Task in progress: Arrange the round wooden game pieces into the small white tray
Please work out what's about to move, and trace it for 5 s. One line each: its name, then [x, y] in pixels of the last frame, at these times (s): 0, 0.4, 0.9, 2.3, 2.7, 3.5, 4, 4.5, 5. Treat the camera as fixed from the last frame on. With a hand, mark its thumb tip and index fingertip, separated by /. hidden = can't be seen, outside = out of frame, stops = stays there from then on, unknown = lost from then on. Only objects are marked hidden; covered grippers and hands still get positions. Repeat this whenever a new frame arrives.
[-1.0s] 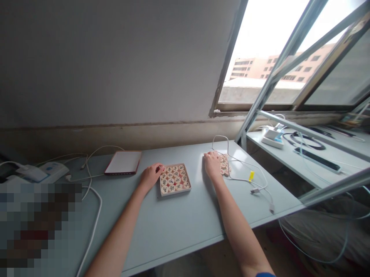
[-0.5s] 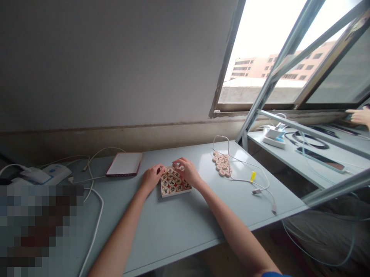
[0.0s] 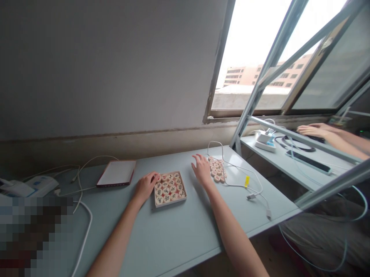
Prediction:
round wooden game piece: hidden [201, 163] [182, 171] hidden hidden hidden hidden hidden hidden
round wooden game piece: hidden hidden hidden hidden hidden hidden [166, 176] [158, 179] [158, 178]
right hand: [193, 164]/[193, 157] [200, 165]/[198, 160] [184, 171]/[182, 169] [186, 170]/[188, 170] [181, 172]/[181, 170] [186, 173]/[186, 168] [169, 181]/[168, 176] [184, 169]/[183, 163] [199, 166]/[199, 162]

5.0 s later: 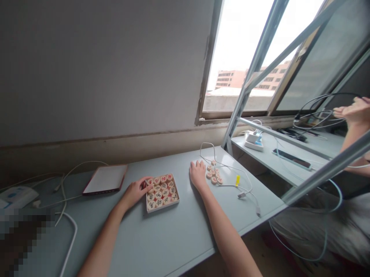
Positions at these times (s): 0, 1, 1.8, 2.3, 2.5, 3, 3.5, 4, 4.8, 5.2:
round wooden game piece: [193, 165] [163, 177] stops
round wooden game piece: hidden [183, 176] [183, 175] [182, 175] [182, 175] [164, 182] [168, 183] [167, 183] [168, 182] [168, 180]
right hand: [191, 168]/[191, 163] [163, 179]/[161, 176] [161, 186]/[164, 183] [179, 174]/[180, 172] [182, 176]/[182, 174] [166, 187]/[162, 183] [167, 187]/[169, 185] [165, 187]/[168, 186] [167, 182]/[169, 184] [166, 183]/[168, 185]

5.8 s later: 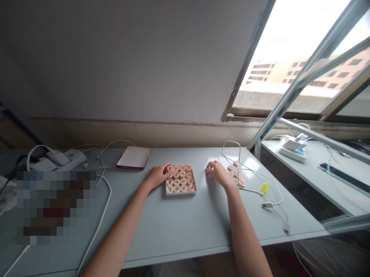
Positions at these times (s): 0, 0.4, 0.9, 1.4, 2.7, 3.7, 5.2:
round wooden game piece: [209, 170] [190, 173] stops
round wooden game piece: hidden hidden hidden hidden hidden [198, 164] [176, 177]
left hand: [173, 171]/[173, 167] [173, 171]/[174, 167] [172, 171]/[174, 166] [172, 169]/[173, 167] [172, 169]/[173, 167] [167, 165]/[172, 166] [167, 166]/[172, 166]
right hand: [208, 171]/[207, 169] [190, 176]/[188, 172] [189, 177]/[187, 173] [220, 163]/[226, 158] [229, 163]/[230, 163] [197, 164]/[197, 162] [177, 179]/[179, 179]

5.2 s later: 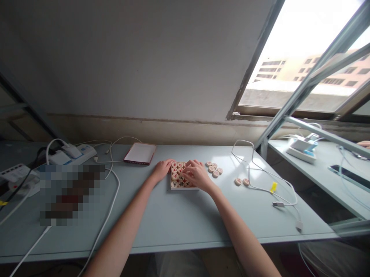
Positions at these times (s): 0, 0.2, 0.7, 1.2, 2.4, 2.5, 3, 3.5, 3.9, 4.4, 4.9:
round wooden game piece: [209, 164] [209, 164] [208, 164] [189, 167] hidden hidden hidden hidden hidden hidden hidden
round wooden game piece: hidden hidden hidden hidden [212, 171] [212, 171] [207, 169] [203, 167] [189, 174] stops
right hand: [182, 174]/[184, 175] [180, 176]/[180, 176] [208, 164]/[207, 164] [190, 169]/[187, 165] [183, 178]/[180, 175] [182, 178]/[179, 176] [198, 166]/[200, 165] [202, 169]/[200, 166] [191, 180]/[186, 175] [184, 180]/[184, 175] [210, 167]/[214, 165]

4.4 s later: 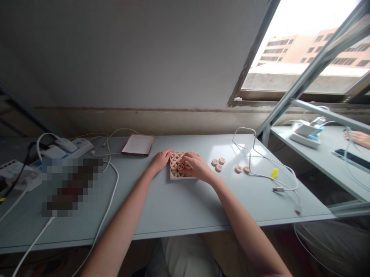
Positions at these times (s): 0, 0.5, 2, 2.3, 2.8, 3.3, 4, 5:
round wooden game piece: [214, 162] [213, 161] [194, 165] stops
round wooden game piece: [221, 161] hidden hidden [210, 158] [175, 172] stops
round wooden game piece: [219, 168] [219, 168] [219, 168] [219, 168] [219, 168] [219, 168] [210, 167] [181, 173]
right hand: [183, 170]/[183, 165] [210, 156]/[214, 154] [205, 157]/[205, 153] [210, 157]/[210, 157] [175, 177]/[174, 171] [177, 174]/[174, 171] [211, 168]/[211, 166] [190, 163]/[193, 163]

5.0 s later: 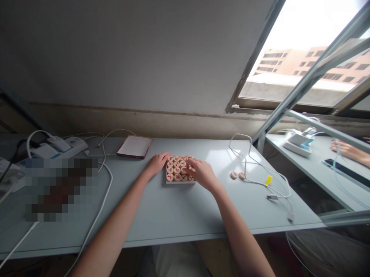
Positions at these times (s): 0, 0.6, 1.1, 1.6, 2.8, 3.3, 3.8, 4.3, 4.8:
round wooden game piece: [234, 175] [224, 178] [187, 179] [186, 179] [183, 177] stops
round wooden game piece: [242, 175] [242, 175] [242, 175] [242, 175] [231, 178] [192, 176] stops
right hand: [185, 167]/[188, 168] [225, 179]/[226, 176] [188, 178]/[189, 173] [187, 179]/[188, 176] [228, 178]/[226, 173] [193, 179]/[192, 173] [197, 180]/[191, 176] stops

